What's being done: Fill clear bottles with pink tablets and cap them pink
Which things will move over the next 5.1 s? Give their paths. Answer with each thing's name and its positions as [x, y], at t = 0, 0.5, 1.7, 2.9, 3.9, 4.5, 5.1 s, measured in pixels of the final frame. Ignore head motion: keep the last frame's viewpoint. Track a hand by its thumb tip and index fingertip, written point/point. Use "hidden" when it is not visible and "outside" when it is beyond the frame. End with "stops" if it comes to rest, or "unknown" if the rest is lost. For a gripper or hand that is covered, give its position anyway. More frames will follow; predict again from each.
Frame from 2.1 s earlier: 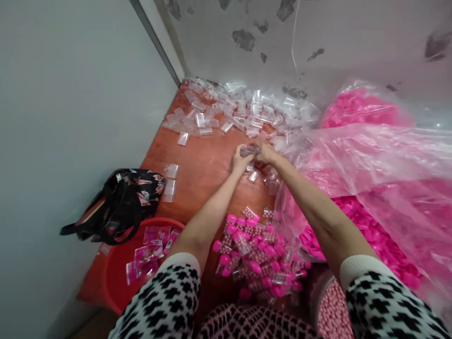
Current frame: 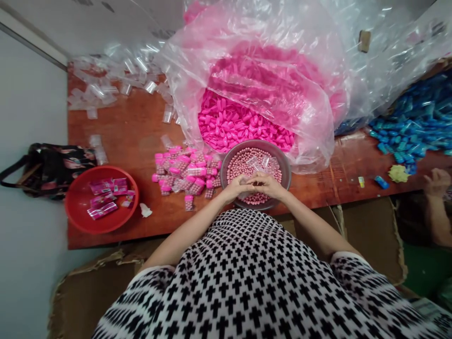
bunch of clear bottles: [253, 181] [237, 185] [241, 176] [238, 184] [239, 180] [245, 175] hidden
left hand: [257, 188]/[252, 183] [250, 190]/[241, 175] [250, 177]/[241, 170] [248, 190]/[241, 177] [246, 183]/[235, 170] [251, 180]/[245, 163] [241, 174]/[231, 168]
right hand: [251, 189]/[248, 185] [250, 167]/[248, 159] [273, 163]/[267, 160] [257, 170]/[260, 167] [244, 186]/[239, 180] [242, 194]/[239, 164] [257, 161]/[252, 158]

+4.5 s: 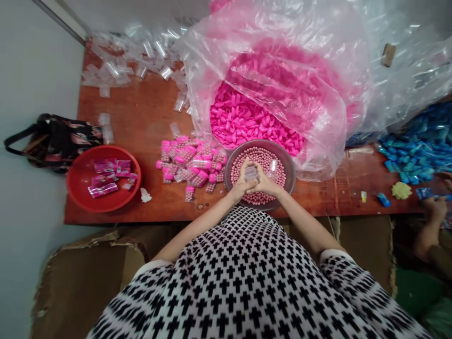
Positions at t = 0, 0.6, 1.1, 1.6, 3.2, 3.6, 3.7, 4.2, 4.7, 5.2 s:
clear bottle: hidden hidden [250, 172] [248, 171] [252, 170] [247, 173] [245, 170] [259, 167] [258, 176] [256, 179]
pink cap: hidden hidden hidden hidden hidden hidden [284, 134] [264, 155] [261, 170] [258, 174]
left hand: [257, 180]/[252, 162] [245, 172]/[235, 165] [252, 163]/[251, 155] [242, 177]/[247, 171] [249, 170]/[250, 166] [250, 170]/[251, 167] [248, 168]/[249, 165] [260, 166]/[261, 161] [258, 174]/[261, 171] [253, 176]/[255, 173]
right hand: [245, 192]/[246, 162] [263, 161]/[258, 158] [243, 176]/[242, 163] [246, 178]/[249, 161] [269, 164]/[266, 165] [279, 133]/[278, 132] [280, 133]/[280, 132] [267, 163]/[266, 155] [260, 179]/[262, 174] [260, 182]/[252, 165]

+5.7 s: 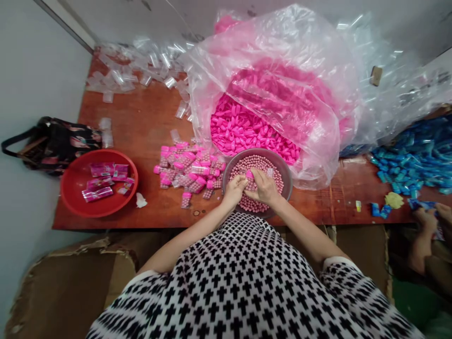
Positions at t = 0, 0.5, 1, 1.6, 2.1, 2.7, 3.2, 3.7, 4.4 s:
clear bottle: [250, 185] [247, 183] [243, 184] [243, 185] [246, 188] [209, 170] [200, 171] stops
pink cap: [249, 175] [244, 175] [239, 177] [240, 180] [243, 182] [211, 163] hidden hidden hidden
left hand: [250, 181]/[248, 181] [246, 182]/[245, 182] [239, 181]/[239, 184] [241, 185]/[241, 182] [246, 189]/[245, 194] [212, 169]/[211, 166] [236, 184]/[238, 179] [243, 185]/[246, 179] unknown
right hand: [244, 190]/[248, 169] [242, 193]/[243, 169] [235, 199]/[236, 170] [239, 192]/[235, 174] [244, 190]/[240, 180] [255, 179]/[260, 164] [243, 183]/[246, 178] [251, 180]/[251, 178] [247, 186]/[251, 186]

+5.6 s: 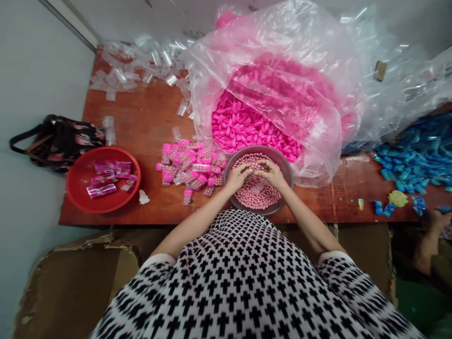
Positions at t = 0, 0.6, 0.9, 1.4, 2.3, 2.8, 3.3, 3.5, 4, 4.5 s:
clear bottle: [254, 170] [254, 177] [254, 177] [240, 171] [237, 155] [249, 168] [251, 177] [251, 173] [251, 174] [244, 173]
pink cap: hidden hidden hidden [260, 136] [244, 149] [253, 162] [255, 173] [253, 167] [255, 168] [247, 167]
left hand: [252, 170]/[254, 165] [253, 177]/[255, 172] [253, 177]/[255, 173] [243, 170]/[246, 166] [235, 150]/[235, 148] [249, 167]/[251, 160] [252, 175]/[256, 171] [250, 170]/[252, 166] [247, 170]/[249, 166] [242, 168]/[245, 165]
right hand: [256, 171]/[256, 164] [256, 181]/[253, 172] [257, 182]/[255, 178] [259, 137]/[257, 135] [243, 153]/[242, 146] [256, 166]/[249, 156] [257, 179]/[249, 167] [256, 173]/[249, 163] [259, 167]/[252, 165] [246, 162]/[240, 168]

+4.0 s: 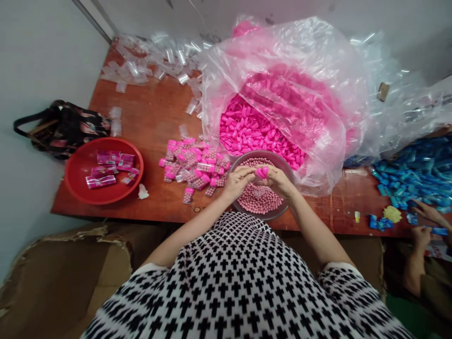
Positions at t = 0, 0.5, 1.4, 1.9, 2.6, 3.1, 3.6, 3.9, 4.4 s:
clear bottle: [258, 178] [250, 177] [225, 171] hidden hidden hidden hidden hidden hidden
clear bottle: hidden hidden [249, 179] [250, 178] [256, 181] [243, 175] [252, 161] [253, 171] [256, 174]
pink cap: hidden hidden hidden hidden hidden [276, 139] [265, 155] [263, 168] [263, 170]
left hand: [254, 174]/[256, 170] [248, 172]/[251, 169] [230, 171]/[233, 165] [247, 173]/[248, 169] [253, 180]/[255, 175] [246, 172]/[247, 169] [253, 158]/[254, 156] [256, 164]/[254, 162] [257, 169]/[257, 166]
right hand: [267, 172]/[259, 169] [253, 166]/[247, 171] [245, 173]/[246, 172] [256, 175]/[253, 175] [259, 186]/[259, 183] [275, 137]/[280, 135] [268, 152]/[264, 147] [260, 171]/[258, 164] [264, 175]/[261, 168]

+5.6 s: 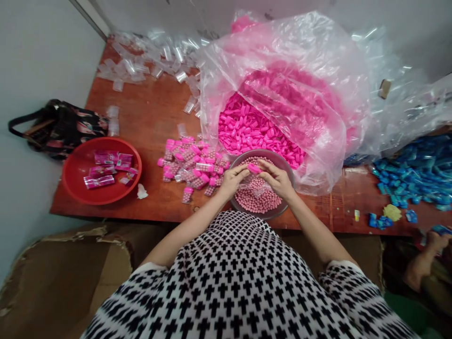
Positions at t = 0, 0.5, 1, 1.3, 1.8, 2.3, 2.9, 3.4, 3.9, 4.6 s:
clear bottle: [253, 176] [255, 184] [240, 175] [191, 153] hidden hidden hidden hidden hidden hidden
pink cap: [254, 169] [258, 179] [243, 167] [195, 149] hidden hidden hidden hidden hidden hidden
clear bottle: hidden hidden hidden hidden [243, 182] [246, 180] [253, 177] [255, 178] [245, 172] [252, 161]
left hand: [250, 170]/[251, 165] [254, 181]/[257, 176] [237, 168]/[240, 164] [200, 153]/[199, 146] [239, 178]/[242, 173] [240, 182]/[243, 178] [251, 177]/[253, 171] [254, 177]/[254, 171] [247, 170]/[248, 166] [255, 159]/[256, 157]
right hand: [259, 175]/[256, 163] [260, 178]/[252, 178] [250, 166]/[241, 169] [260, 170]/[259, 168] [245, 188]/[242, 181] [251, 177]/[250, 179] [256, 180]/[255, 169] [258, 181]/[253, 174] [280, 137]/[278, 134] [272, 144]/[278, 145]

